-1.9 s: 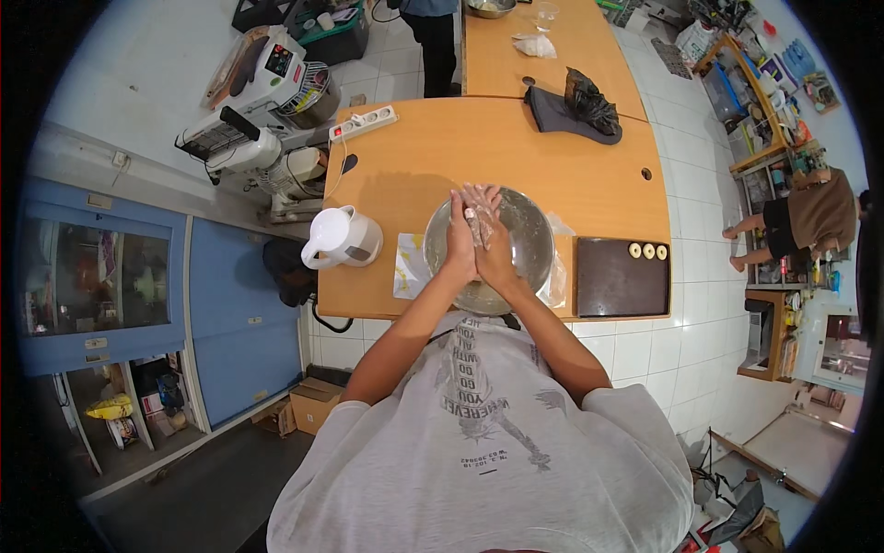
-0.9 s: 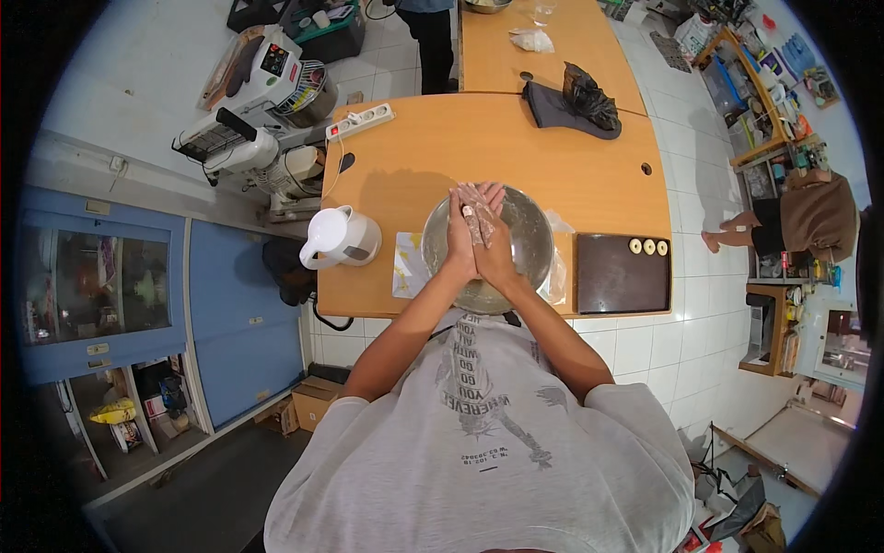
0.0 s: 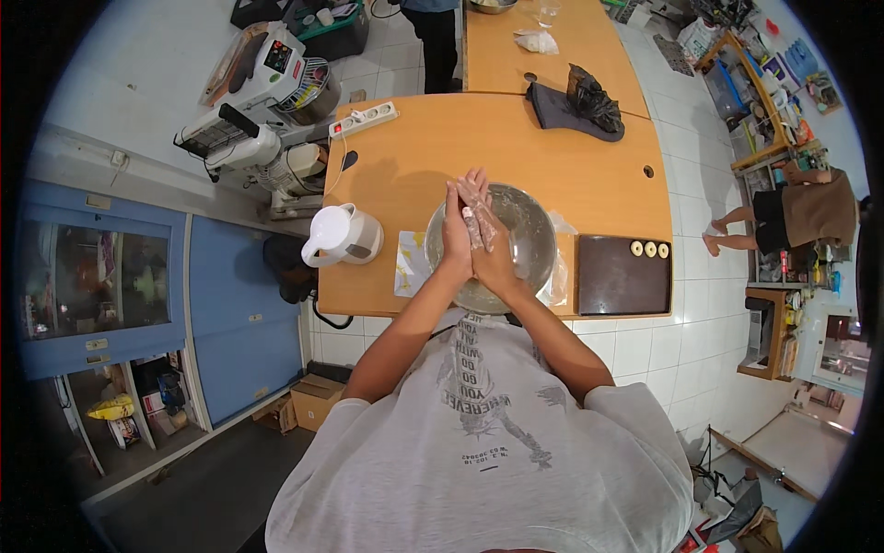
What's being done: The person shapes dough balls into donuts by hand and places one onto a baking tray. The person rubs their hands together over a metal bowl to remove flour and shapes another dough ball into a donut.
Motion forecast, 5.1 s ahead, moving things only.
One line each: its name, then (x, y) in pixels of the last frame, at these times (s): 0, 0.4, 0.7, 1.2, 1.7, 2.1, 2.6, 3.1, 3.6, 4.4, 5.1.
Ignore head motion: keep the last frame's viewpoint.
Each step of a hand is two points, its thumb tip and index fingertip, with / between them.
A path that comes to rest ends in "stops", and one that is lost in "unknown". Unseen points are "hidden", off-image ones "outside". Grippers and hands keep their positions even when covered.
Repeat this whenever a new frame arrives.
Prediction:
left hand: (450, 185)/(478, 173) (460, 187)/(486, 184) (479, 202)/(497, 194) (465, 197)/(492, 181) (459, 195)/(493, 183) (466, 205)/(492, 198) (452, 197)/(488, 184) (449, 190)/(487, 175) (444, 189)/(480, 176) (444, 183)/(480, 169) (464, 201)/(495, 184)
right hand: (469, 213)/(464, 185) (483, 205)/(479, 185) (488, 194)/(483, 173) (470, 209)/(464, 182) (472, 207)/(465, 181) (479, 199)/(473, 176) (469, 209)/(465, 180) (461, 222)/(452, 192) (448, 237)/(437, 202) (457, 229)/(453, 191) (461, 221)/(453, 192)

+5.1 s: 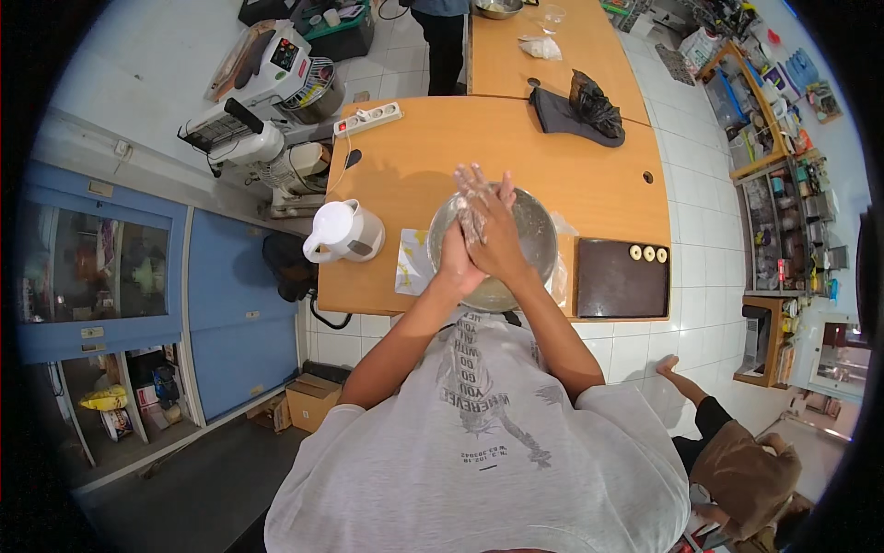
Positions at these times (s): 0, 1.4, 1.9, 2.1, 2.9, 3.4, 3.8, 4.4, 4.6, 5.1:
left hand: (467, 198)/(497, 183) (448, 195)/(480, 180) (438, 195)/(483, 178) (434, 196)/(480, 178) (457, 202)/(489, 188) (432, 196)/(454, 173) (431, 192)/(457, 168) (453, 216)/(490, 198) (439, 202)/(472, 182) (450, 219)/(476, 188)
right hand: (464, 218)/(457, 189) (461, 226)/(448, 195) (469, 257)/(471, 227) (466, 259)/(468, 229) (472, 225)/(464, 194) (443, 231)/(431, 201) (444, 245)/(434, 211) (441, 254)/(429, 217) (443, 257)/(432, 219) (452, 225)/(450, 201)

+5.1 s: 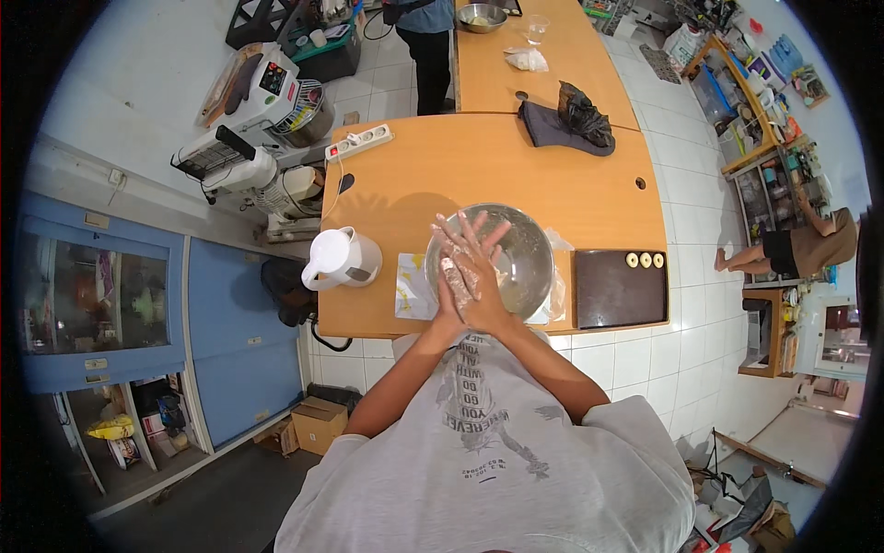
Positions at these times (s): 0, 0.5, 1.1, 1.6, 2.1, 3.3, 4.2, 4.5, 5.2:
left hand: (448, 246)/(472, 212) (466, 252)/(492, 227) (435, 233)/(472, 210) (442, 237)/(481, 215) (448, 233)/(487, 213) (442, 236)/(476, 211) (432, 234)/(472, 211) (435, 232)/(471, 209) (446, 247)/(490, 223)
right hand: (450, 252)/(447, 227) (451, 271)/(438, 237) (443, 271)/(433, 234) (433, 288)/(417, 255) (446, 285)/(428, 252) (435, 290)/(418, 256) (437, 285)/(422, 252) (445, 268)/(433, 238) (436, 274)/(423, 243)

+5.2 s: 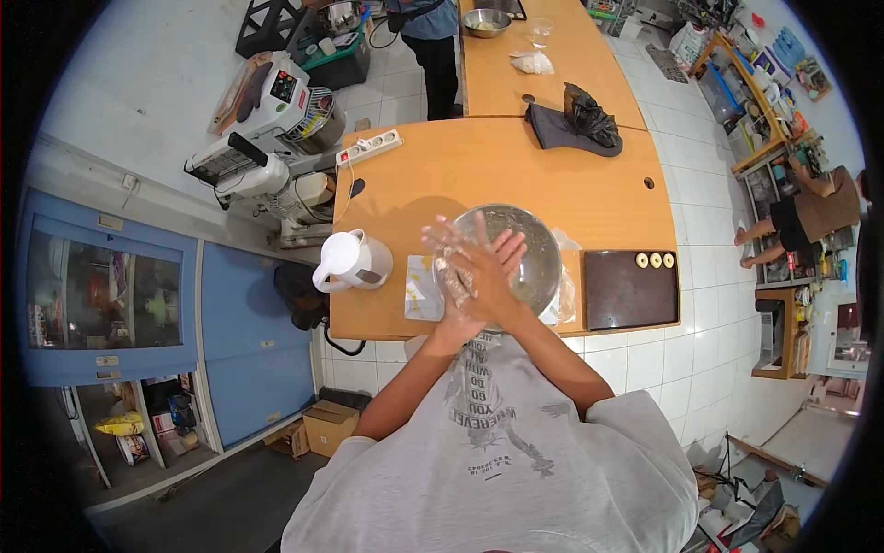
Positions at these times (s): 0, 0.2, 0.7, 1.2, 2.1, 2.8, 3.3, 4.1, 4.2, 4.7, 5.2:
left hand: (452, 246)/(495, 222) (436, 224)/(470, 201) (434, 228)/(466, 199) (439, 240)/(476, 217) (445, 237)/(483, 215) (436, 235)/(472, 209) (457, 247)/(496, 226) (442, 244)/(478, 214) (451, 248)/(491, 222) (440, 242)/(482, 219) (435, 238)/(477, 219)
right hand: (442, 273)/(428, 242) (447, 272)/(433, 241) (441, 281)/(425, 249) (439, 289)/(421, 262) (442, 279)/(424, 248) (439, 285)/(422, 253) (442, 281)/(425, 250) (436, 295)/(420, 267) (447, 282)/(439, 260) (448, 271)/(434, 240) (482, 250)/(468, 227)

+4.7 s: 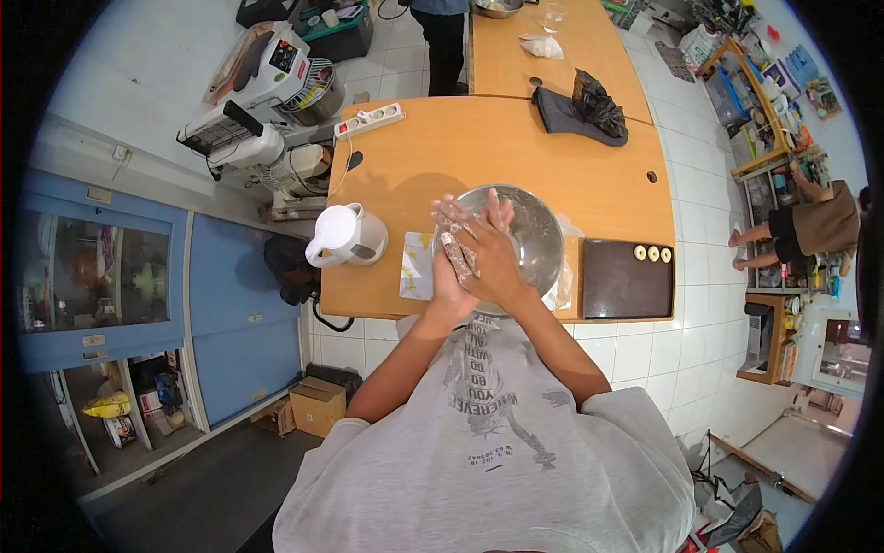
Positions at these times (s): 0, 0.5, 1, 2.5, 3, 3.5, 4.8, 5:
small pale dough ball: hidden (458, 260) (456, 251) (450, 255) (452, 256) (453, 258) (446, 248) (441, 242)
left hand: (443, 220)/(486, 199) (438, 216)/(482, 199) (425, 207)/(474, 185) (414, 210)/(468, 189) (411, 209)/(467, 185) unknown
right hand: (450, 251)/(437, 219) (488, 231)/(474, 206) (464, 275)/(463, 239) (459, 261)/(488, 198) (457, 256)/(505, 183) (456, 272)/(500, 192) (470, 252)/(504, 189) (454, 274)/(462, 220)

